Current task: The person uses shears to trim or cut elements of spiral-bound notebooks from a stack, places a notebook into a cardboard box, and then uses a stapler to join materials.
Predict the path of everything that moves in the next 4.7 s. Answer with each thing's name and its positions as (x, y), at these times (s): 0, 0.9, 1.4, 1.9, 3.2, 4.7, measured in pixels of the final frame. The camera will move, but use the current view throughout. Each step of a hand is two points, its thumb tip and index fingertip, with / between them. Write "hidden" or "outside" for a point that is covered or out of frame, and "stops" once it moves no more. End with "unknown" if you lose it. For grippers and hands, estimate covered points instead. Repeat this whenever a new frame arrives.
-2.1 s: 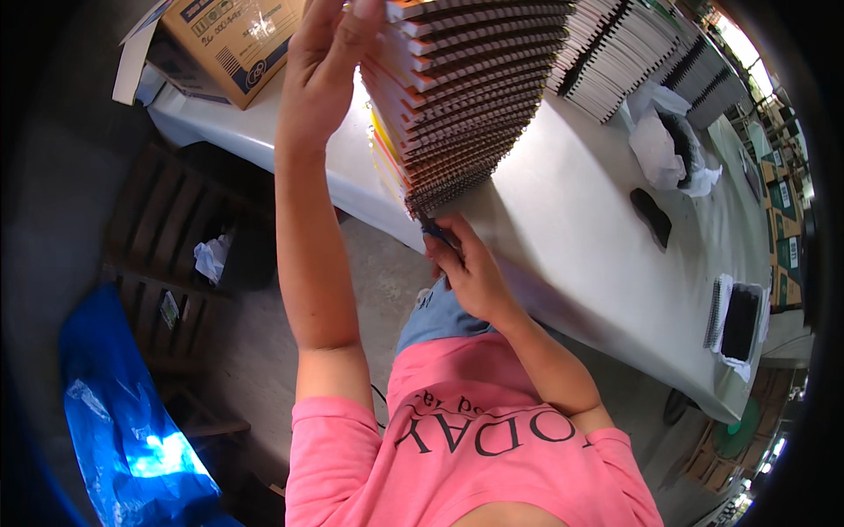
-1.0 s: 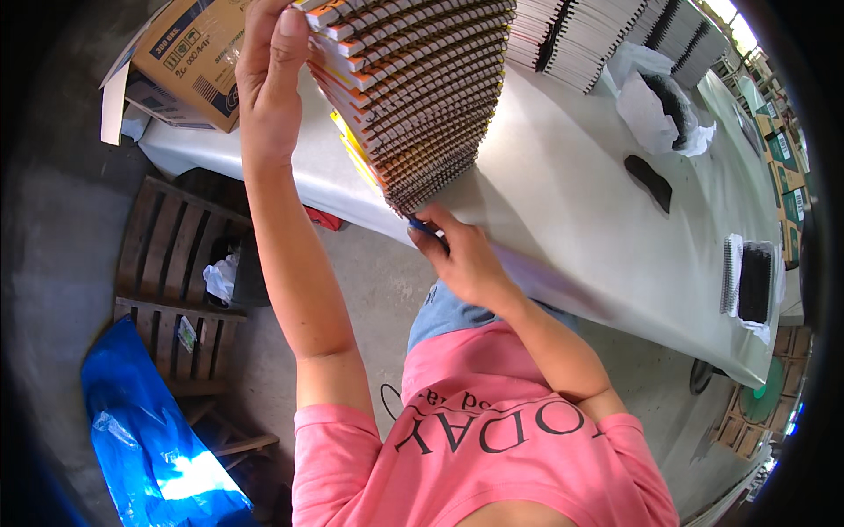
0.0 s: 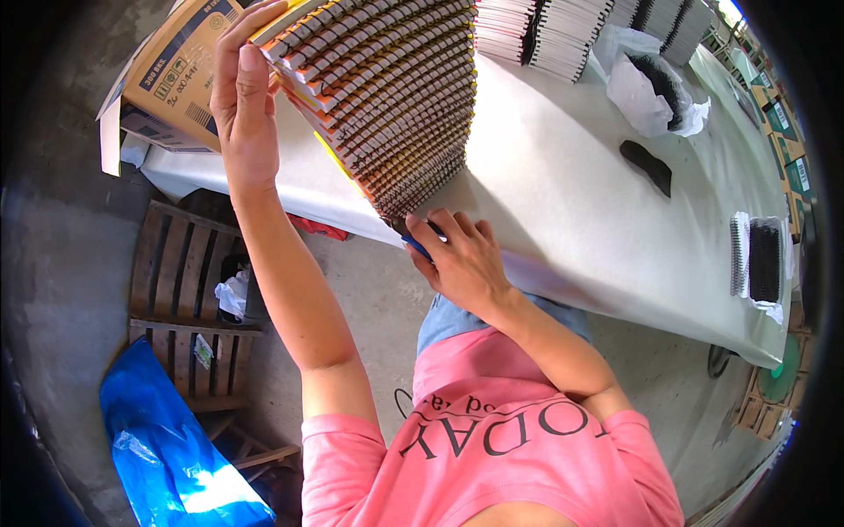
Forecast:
left hand: (226, 60)/(245, 25) (222, 62)/(233, 33) (228, 53)/(262, 17) (232, 49)/(259, 12) (225, 53)/(243, 19) (223, 56)/(240, 23)
right hand: (417, 249)/(413, 225) (422, 251)/(419, 220) (419, 248)/(419, 227) (418, 247)/(415, 228) (421, 245)/(418, 229) (429, 258)/(432, 231)

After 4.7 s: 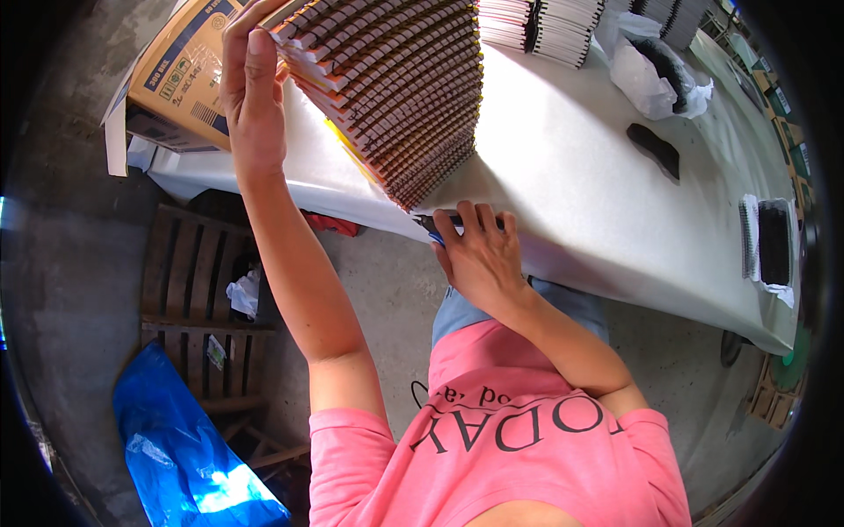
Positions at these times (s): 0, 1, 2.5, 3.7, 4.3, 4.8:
blue-handled cutting pliers: (437, 228) (434, 219) (606, 181) stops
stack of yellow spiral notebooks: (389, 95) (391, 87) (415, 93) (452, 6) outside outside
left hand: (231, 48)/(246, 17) (239, 44)/(262, 12) (409, 212)/(374, 163) (436, 78)/(416, 50) outside outside
right hand: (442, 246)/(445, 218) (442, 224)/(450, 222) (450, 228)/(475, 166) (474, 125)/(481, 99) outside outside/(634, 7)

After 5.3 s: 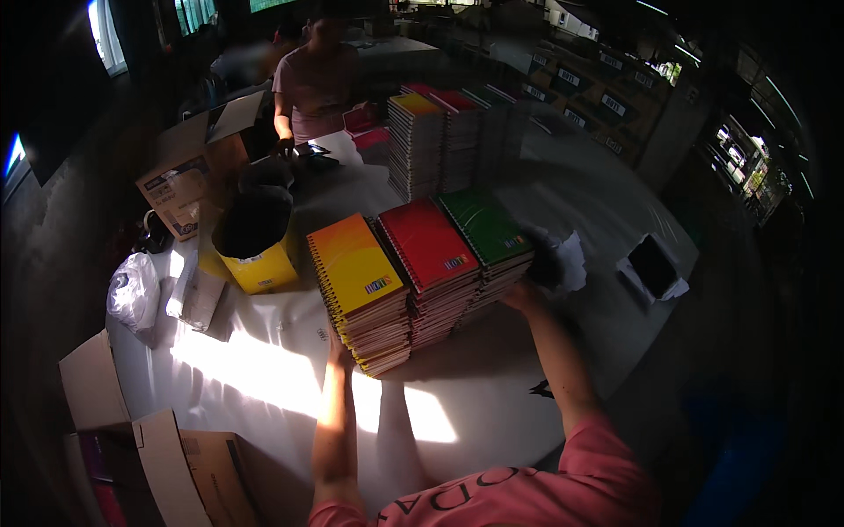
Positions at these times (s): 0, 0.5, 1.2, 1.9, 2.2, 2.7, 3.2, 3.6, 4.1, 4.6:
stack of yellow spiral notebooks: (360, 290) (333, 307) stops
left hand: (336, 314)/(349, 302) (386, 405)/(366, 388) unknown
right hand: (491, 282)/(485, 265) (559, 253)/(568, 234) outside/(104, 499) outside/(162, 506) outside outside outside/(158, 525) unknown

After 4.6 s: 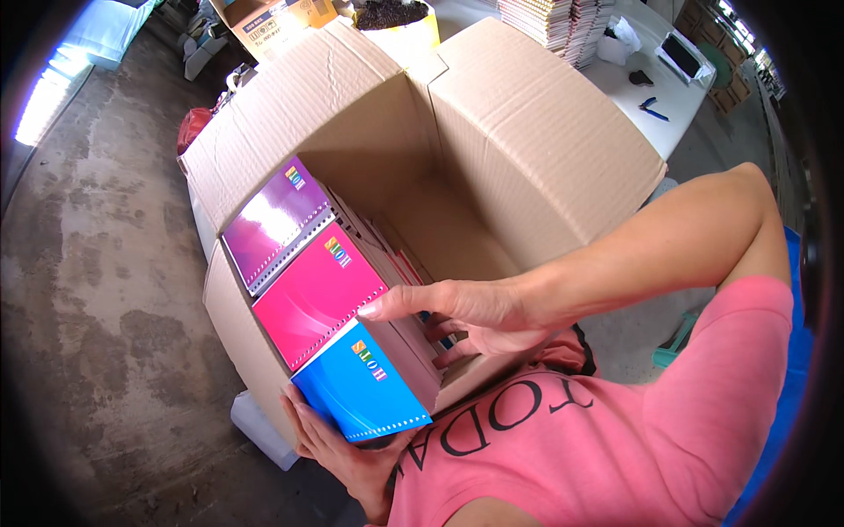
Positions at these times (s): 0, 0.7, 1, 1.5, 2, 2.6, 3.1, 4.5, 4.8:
bundle of blue unbound notebooks: (364, 382) (385, 369) (387, 369) (388, 359) (413, 335) (671, 12) (619, 82) stops
left hand: (422, 416)/(294, 396) (428, 415)/(332, 388) (429, 412)/(345, 386) (427, 413)/(329, 392) (431, 417)/(323, 414) (420, 422)/(307, 394) (418, 400)/(326, 375) (370, 434)/(287, 390) (411, 427)/(313, 380)
right hand: (371, 306)/(384, 326) (393, 346)/(409, 345) (411, 360)/(414, 359) (405, 340)/(412, 333) (481, 274)/(427, 262) (751, 73)/(685, 32) (641, 92)/(621, 94) (611, 128)/(544, 92) (443, 309)/(463, 255)

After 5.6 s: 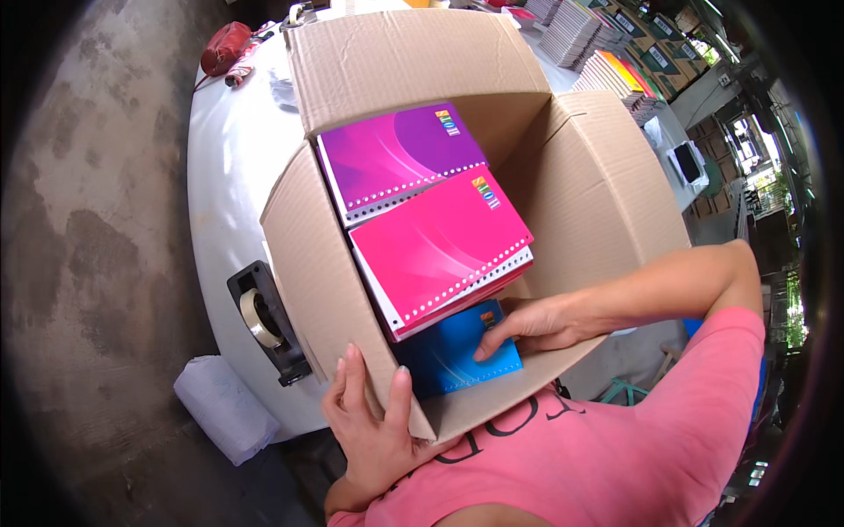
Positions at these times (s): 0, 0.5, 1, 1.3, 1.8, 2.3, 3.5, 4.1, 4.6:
bundle of blue unbound notebooks: (458, 350) (456, 357) (454, 355) (449, 351) (560, 331) (677, 271) (641, 159) stops
left hand: (463, 428)/(399, 367) (456, 432)/(393, 373) (452, 429)/(390, 372) (452, 431)/(385, 372) (457, 429)/(389, 371) (447, 447)/(354, 377) (680, 242)/(655, 203) (646, 156)/(605, 152) (645, 148)/(600, 151)
right hand: (476, 359)/(463, 360) (486, 368)/(476, 359) (475, 357)/(458, 352) (473, 350)/(444, 333) (622, 328)/(566, 281) (728, 321)/(706, 267) (664, 163)/(638, 162) (662, 172)/(644, 173) (668, 142)/(640, 146)

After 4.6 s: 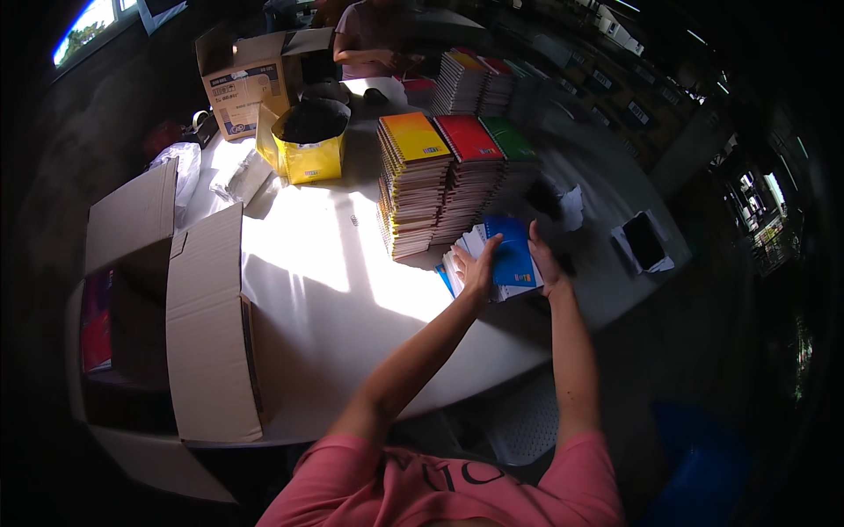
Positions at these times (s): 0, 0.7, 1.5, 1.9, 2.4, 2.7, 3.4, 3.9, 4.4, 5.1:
bundle of blue unbound notebooks: (504, 256) (461, 263) stops
bundle of blue unbound notebooks: (163, 410) (163, 410) (163, 410) (163, 410) (163, 413) (157, 411) (149, 412) (147, 408) (139, 404) (101, 408)
left hand: (499, 239)/(447, 248) (481, 423)/(487, 368) (141, 457)/(105, 403) (143, 459)/(116, 425) (134, 450)/(120, 435) (140, 456)/(123, 438) (142, 459)/(122, 440) (142, 458)/(126, 442) (143, 461)/(124, 445) (146, 458)/(103, 426)
right hand: (537, 221)/(502, 234) (516, 181)/(526, 146) (221, 423)/(248, 375) (201, 405)/(236, 407) (191, 416)/(207, 416) (184, 410)/(207, 412) (177, 411)/(193, 402) (175, 409)/(196, 406) (172, 402)/(192, 411) (127, 434)/(172, 396)

